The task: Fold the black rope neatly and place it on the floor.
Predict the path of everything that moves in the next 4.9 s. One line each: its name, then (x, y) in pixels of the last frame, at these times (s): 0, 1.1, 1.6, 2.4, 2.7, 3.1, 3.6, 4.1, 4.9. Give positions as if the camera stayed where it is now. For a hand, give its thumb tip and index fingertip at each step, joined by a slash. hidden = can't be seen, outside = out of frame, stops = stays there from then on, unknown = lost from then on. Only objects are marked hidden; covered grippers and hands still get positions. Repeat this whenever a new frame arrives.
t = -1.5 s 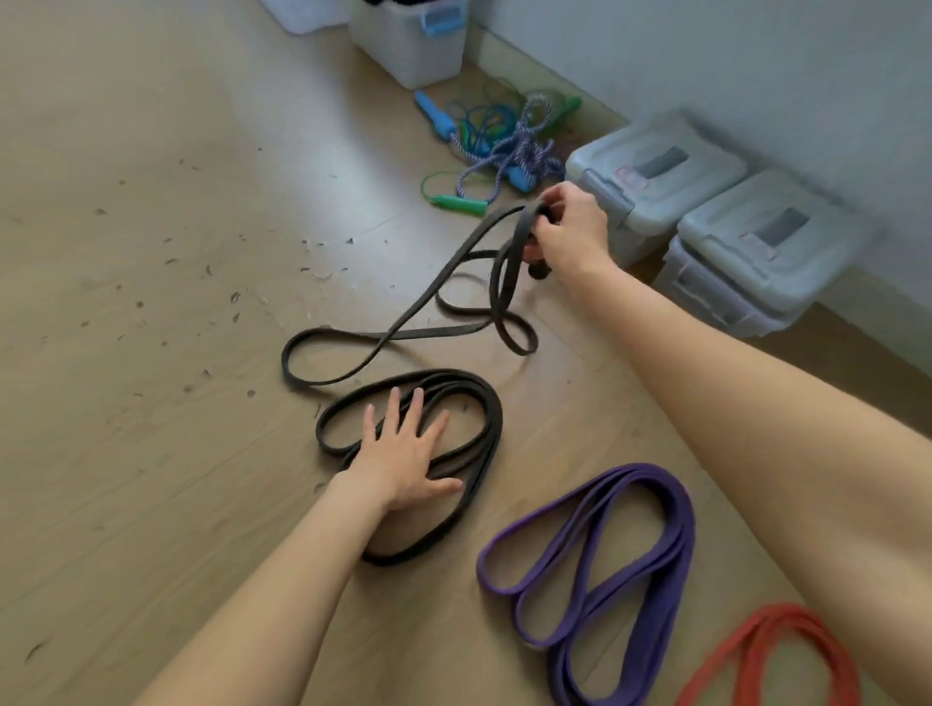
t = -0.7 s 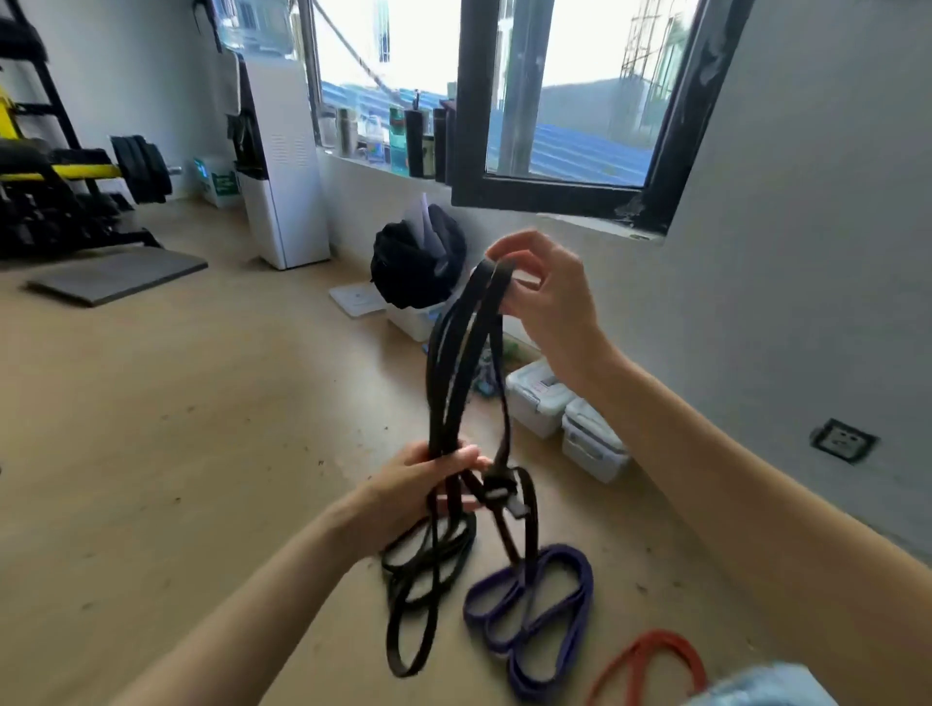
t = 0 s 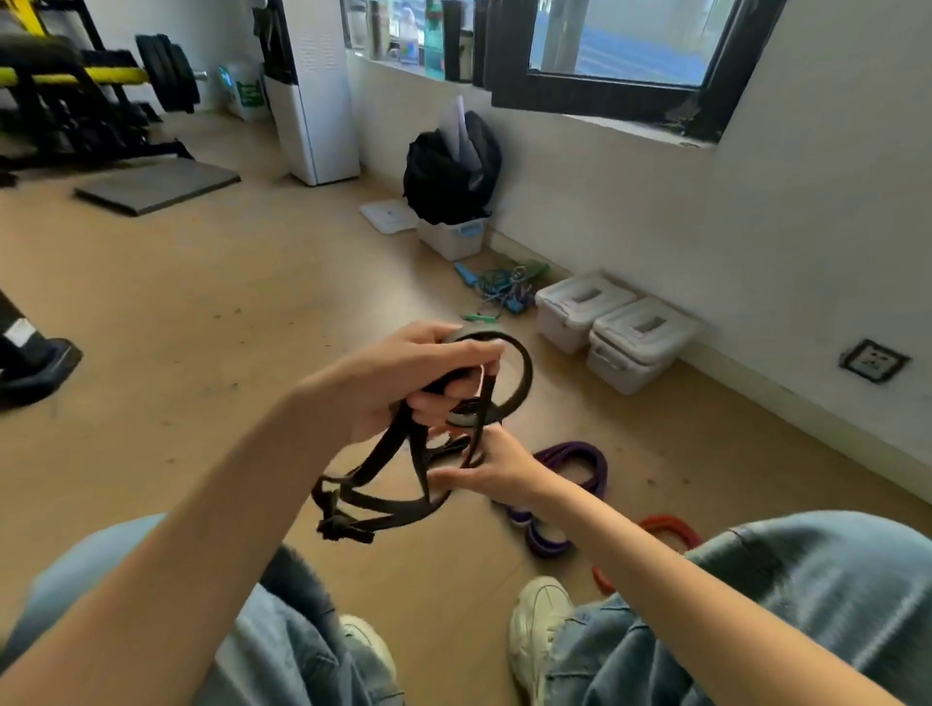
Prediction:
knotted black resistance band: (422, 444) (452, 470) (448, 492) (497, 445) (502, 434) (550, 425) (539, 367) (474, 365) (471, 398)
left hand: (507, 349)/(496, 380) (476, 415)/(474, 431) (463, 404)/(478, 417) (545, 374)/(552, 370) (552, 376)/(549, 370) (566, 384)/(559, 403) (546, 323)/(520, 319) (487, 343)/(497, 348) (512, 389)/(517, 416)
right hand: (423, 474)/(429, 429) (495, 349)/(475, 401) (478, 474)/(473, 394) (507, 324)/(531, 297) (516, 325)/(532, 279) (586, 279)/(588, 265) (559, 403)/(533, 358) (573, 317)/(564, 326) (604, 317)/(597, 312)

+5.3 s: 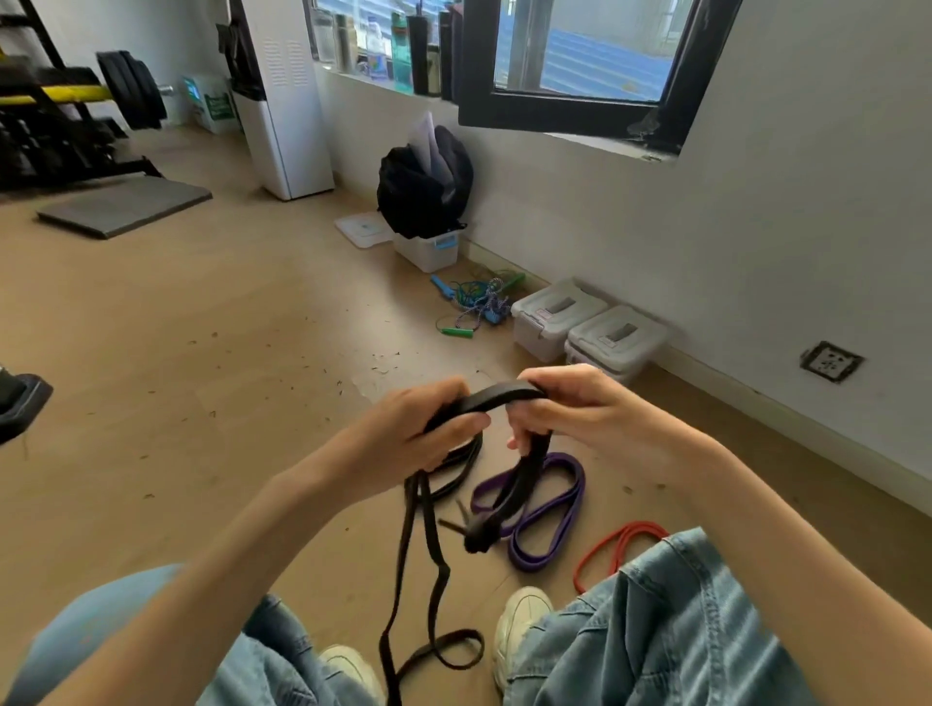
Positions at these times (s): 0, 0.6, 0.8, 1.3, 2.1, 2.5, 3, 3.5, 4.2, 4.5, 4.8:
knotted black resistance band: (451, 422) (482, 377) (476, 418) (458, 427) (443, 383) (496, 379) (485, 392) (495, 368) (492, 406) (495, 380) (537, 378)
left hand: (484, 417)/(473, 431) (483, 377)/(472, 382) (470, 439)/(452, 436) (467, 429)/(430, 434) (439, 384)/(434, 398) (482, 431)/(475, 451) (437, 429)/(426, 445) (437, 432)/(430, 449) (392, 393)/(394, 401) (406, 407)/(407, 414) (402, 443)/(396, 444)
right hand: (508, 416)/(500, 425) (515, 435)/(504, 425) (513, 446)/(498, 439) (498, 452)/(478, 439) (511, 450)/(486, 423) (554, 334)/(542, 344) (528, 389)/(523, 406) (530, 359)/(526, 377) (517, 389)/(558, 425) (535, 372)/(519, 404) (567, 361)/(558, 380)

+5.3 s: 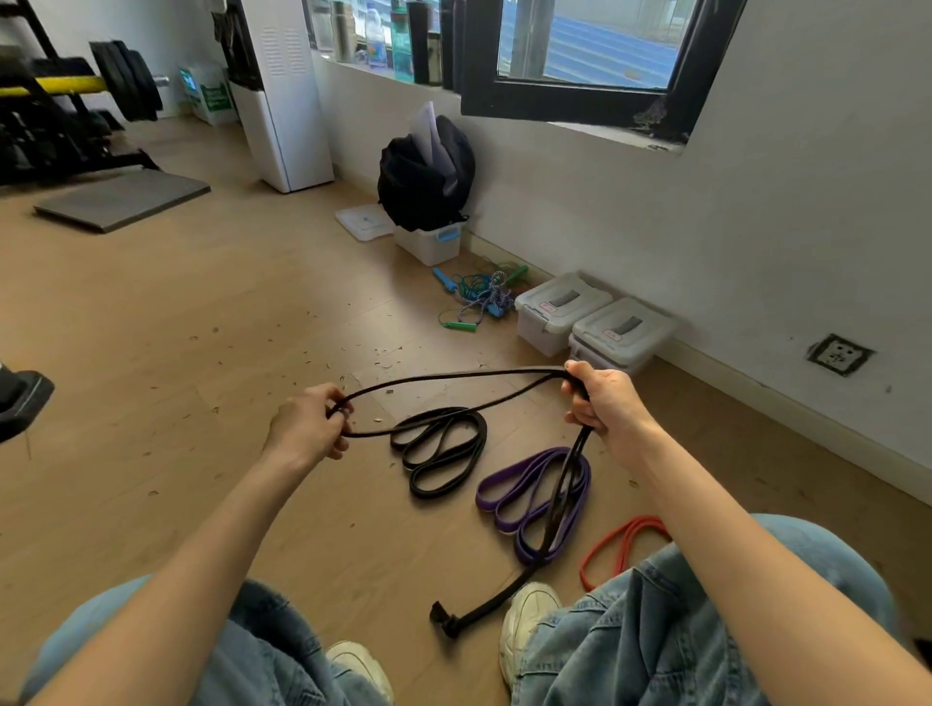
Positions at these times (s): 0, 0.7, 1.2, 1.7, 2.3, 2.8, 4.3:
knotted black resistance band: (532, 377) (489, 387) (488, 403) (504, 422) (471, 367) (463, 423) (469, 399)
left hand: (341, 411)/(348, 406) (473, 347)/(479, 372) (406, 477)/(412, 435) (483, 373)/(490, 370) (457, 363)/(470, 376) (472, 370)/(477, 357) (468, 446)/(467, 450)
right hand: (566, 362)/(560, 389) (484, 448)/(496, 457) (506, 418)/(521, 430) (519, 434)/(511, 432) (495, 392)/(496, 387) (476, 341)/(475, 332) (519, 289)/(511, 291)

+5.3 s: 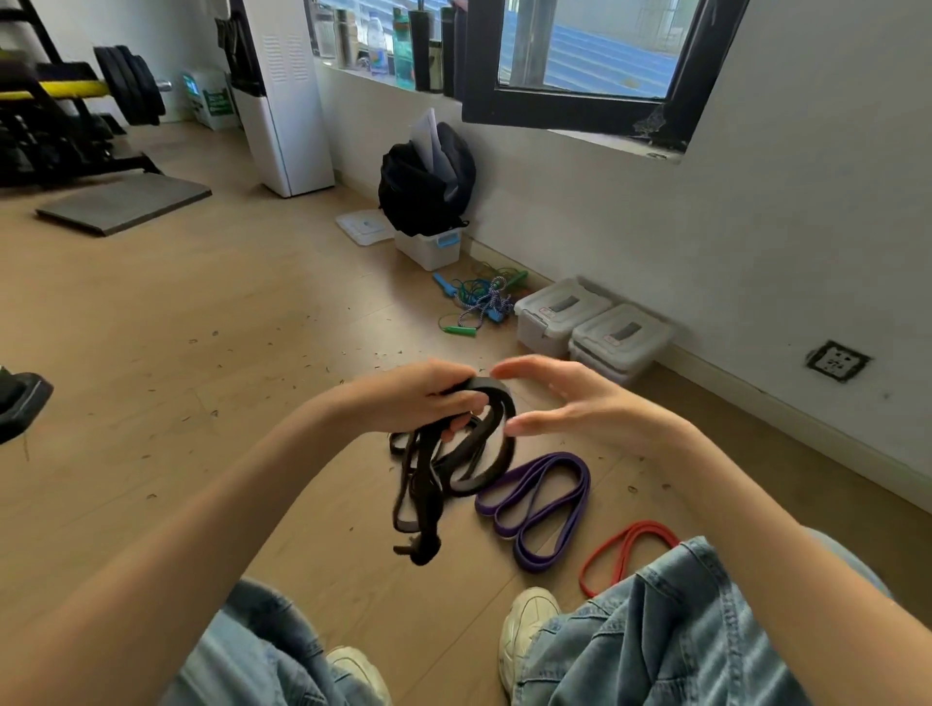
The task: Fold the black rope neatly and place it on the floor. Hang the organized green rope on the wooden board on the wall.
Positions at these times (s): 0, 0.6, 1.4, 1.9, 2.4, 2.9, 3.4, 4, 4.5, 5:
knotted black resistance band: (444, 459) (491, 336) (440, 464) (444, 467) (435, 467) (438, 451) stops
green resistance band: hidden hidden hidden hidden hidden outside outside outside (787, 705) outside
left hand: (484, 398)/(472, 417) (463, 396)/(477, 393) (443, 423)/(439, 432) (446, 436)/(440, 435) (431, 432)/(423, 423) (455, 434)/(458, 425) (567, 543)/(601, 547) (682, 597)/(696, 597) (759, 656)/(745, 648) outside/(738, 696)
right hand: (502, 428)/(488, 372) (520, 313)/(513, 323) (468, 427)/(471, 425) (458, 437)/(472, 434) (457, 439)/(486, 424) (497, 437)/(517, 425) (616, 600)/(625, 568) outside outside outside

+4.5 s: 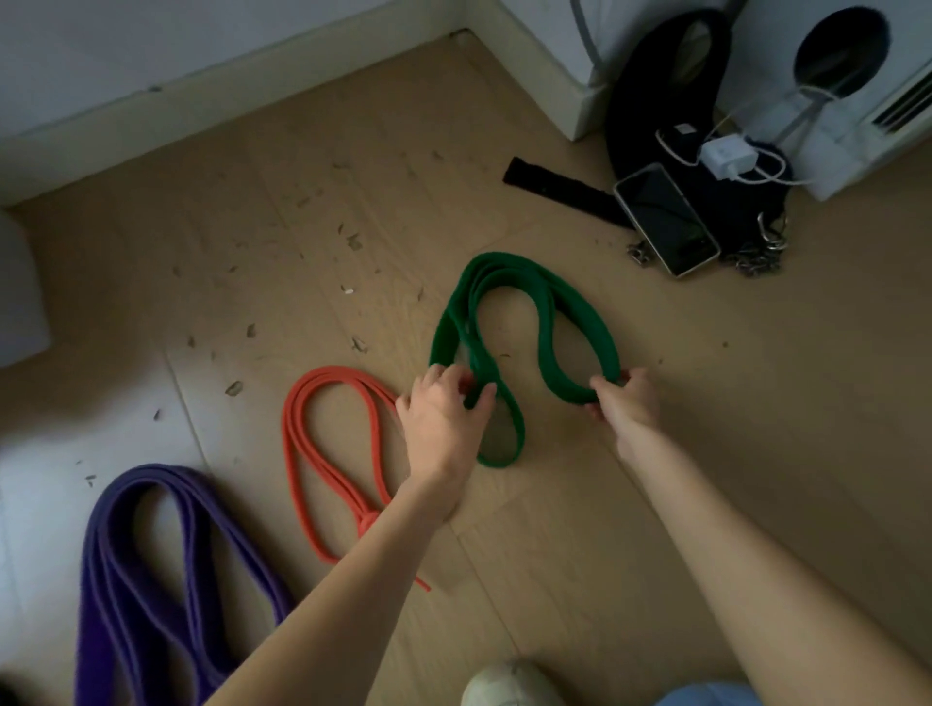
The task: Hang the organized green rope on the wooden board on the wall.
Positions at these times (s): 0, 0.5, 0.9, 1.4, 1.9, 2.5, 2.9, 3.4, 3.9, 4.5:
left hand: (487, 376)/(473, 381) (528, 450)/(511, 408) (494, 414)/(484, 395) (497, 459)/(510, 419) (464, 456)/(485, 421) (506, 408)/(483, 429) (447, 330)/(385, 296) unknown
right hand: (592, 381)/(608, 377) (573, 376)/(589, 375) (574, 385)/(608, 366) (561, 391)/(561, 363) (502, 380)/(533, 358) (523, 374)/(530, 360) (606, 274)/(594, 261) unknown

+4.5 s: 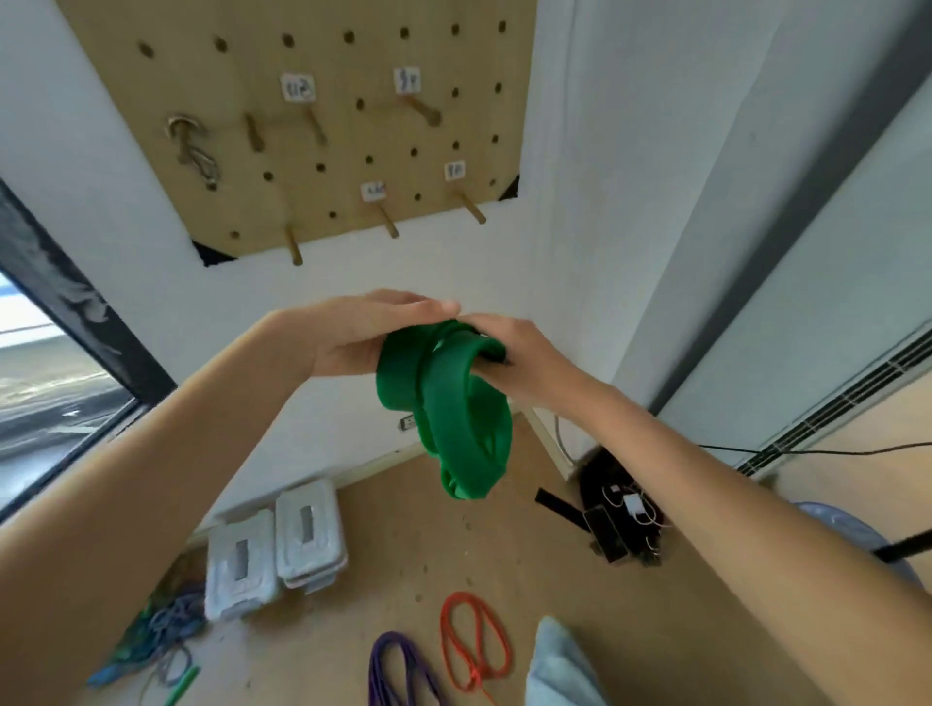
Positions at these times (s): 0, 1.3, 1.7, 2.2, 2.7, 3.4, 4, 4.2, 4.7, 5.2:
green resistance band: (451, 400) (508, 184) (509, 206) (533, 186) (506, 211) (490, 198) (425, 240) (400, 237) (396, 242) (394, 246)
left hand: (458, 311)/(460, 321) (478, 154)/(462, 128) (434, 166)/(432, 146) (522, 103)/(518, 133) (476, 133)/(499, 185) (467, 164)/(471, 146) (403, 247)/(395, 210) (379, 234)/(366, 205) (374, 230)/(358, 218) (383, 291)/(357, 287)
right hand: (460, 352)/(440, 332) (529, 142)/(511, 140) (560, 191)/(544, 170) (501, 172)/(498, 132) (490, 184)/(491, 173) (466, 180)/(444, 152) (420, 237)/(413, 222) (399, 234)/(396, 219) (389, 223)/(396, 210) (411, 255)/(424, 241)

